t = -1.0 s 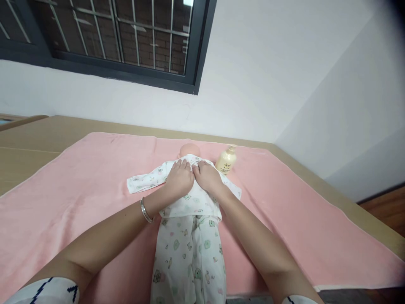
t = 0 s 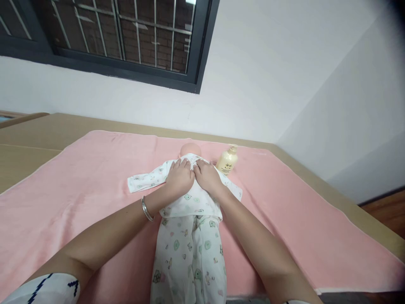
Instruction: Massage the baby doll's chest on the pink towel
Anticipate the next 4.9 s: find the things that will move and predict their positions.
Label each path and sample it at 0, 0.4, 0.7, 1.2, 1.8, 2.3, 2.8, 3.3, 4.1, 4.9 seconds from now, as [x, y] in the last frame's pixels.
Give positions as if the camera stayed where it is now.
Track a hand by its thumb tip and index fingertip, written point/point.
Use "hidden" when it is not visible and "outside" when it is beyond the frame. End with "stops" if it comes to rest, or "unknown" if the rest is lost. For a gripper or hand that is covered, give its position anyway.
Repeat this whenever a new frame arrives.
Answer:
left hand: [191, 170]/[190, 161] [189, 168]/[191, 159] [189, 168]/[191, 160] [190, 168]/[190, 159] [185, 164]/[188, 158] stops
right hand: [195, 165]/[194, 168] [195, 165]/[195, 162] [195, 171]/[193, 166] [194, 163]/[191, 156] [192, 166]/[190, 157] [190, 168]/[188, 159] [191, 169]/[191, 159] stops

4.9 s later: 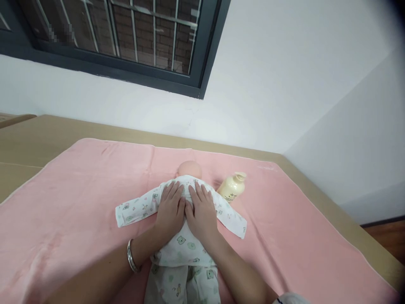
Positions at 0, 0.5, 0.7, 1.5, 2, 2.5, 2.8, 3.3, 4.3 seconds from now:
baby doll in white patterned pajamas: [185, 241] [186, 238] [186, 237] [187, 232] [186, 232] [184, 232] stops
left hand: [181, 198]/[184, 186] [182, 196]/[186, 184] [182, 195]/[186, 183] [181, 191]/[185, 181] stops

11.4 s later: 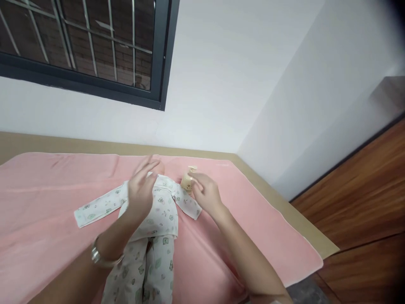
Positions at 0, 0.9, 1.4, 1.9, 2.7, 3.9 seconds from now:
right hand: [194, 182]/[184, 175] [109, 230]/[127, 183] [102, 252]/[128, 192] [124, 232]/[129, 191] [149, 190]/[146, 182] [154, 184]/[158, 176]

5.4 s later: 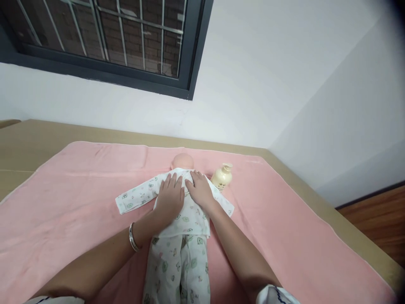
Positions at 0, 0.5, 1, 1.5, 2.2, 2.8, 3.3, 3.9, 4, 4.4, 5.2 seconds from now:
left hand: [182, 188]/[183, 177] [181, 186]/[181, 176] [179, 185]/[180, 175] [180, 184]/[179, 174] [176, 180]/[177, 172] [177, 181]/[176, 174] [178, 181]/[176, 174] [178, 182]/[179, 173] [179, 182]/[179, 173] [181, 185]/[180, 177] [177, 181]/[176, 174]
right hand: [187, 179]/[190, 171] [187, 180]/[187, 173] [186, 181]/[186, 173] [185, 183]/[185, 174] [183, 186]/[186, 175] [183, 188]/[185, 177] [184, 186]/[185, 178] [185, 182]/[185, 174] [186, 180]/[187, 172] [185, 181]/[186, 173] [183, 186]/[184, 178]

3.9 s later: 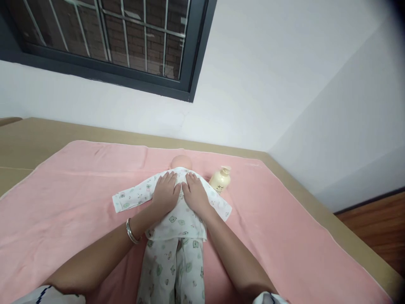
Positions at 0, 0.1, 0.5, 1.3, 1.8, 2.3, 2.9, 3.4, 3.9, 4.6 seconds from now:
baby doll in white patterned pajamas: [177, 223] [177, 223] [177, 224] [175, 224] [174, 224] [177, 224] [176, 224] [176, 225] [177, 223] [178, 232]
left hand: [177, 183]/[178, 174] [177, 184]/[178, 175] [180, 186]/[179, 179] [176, 182]/[175, 175] [177, 181]/[179, 175] [171, 181]/[176, 175] [168, 181]/[172, 175] [173, 190]/[175, 182] [167, 232]/[170, 230] [208, 181]/[212, 191]
right hand: [183, 183]/[184, 175] [184, 182]/[186, 173] [184, 182]/[185, 174] [181, 187]/[183, 179] [181, 186]/[181, 177] [184, 184]/[187, 170] [180, 188]/[180, 174] [184, 193]/[183, 179] [189, 234]/[183, 223] [224, 199]/[218, 184]

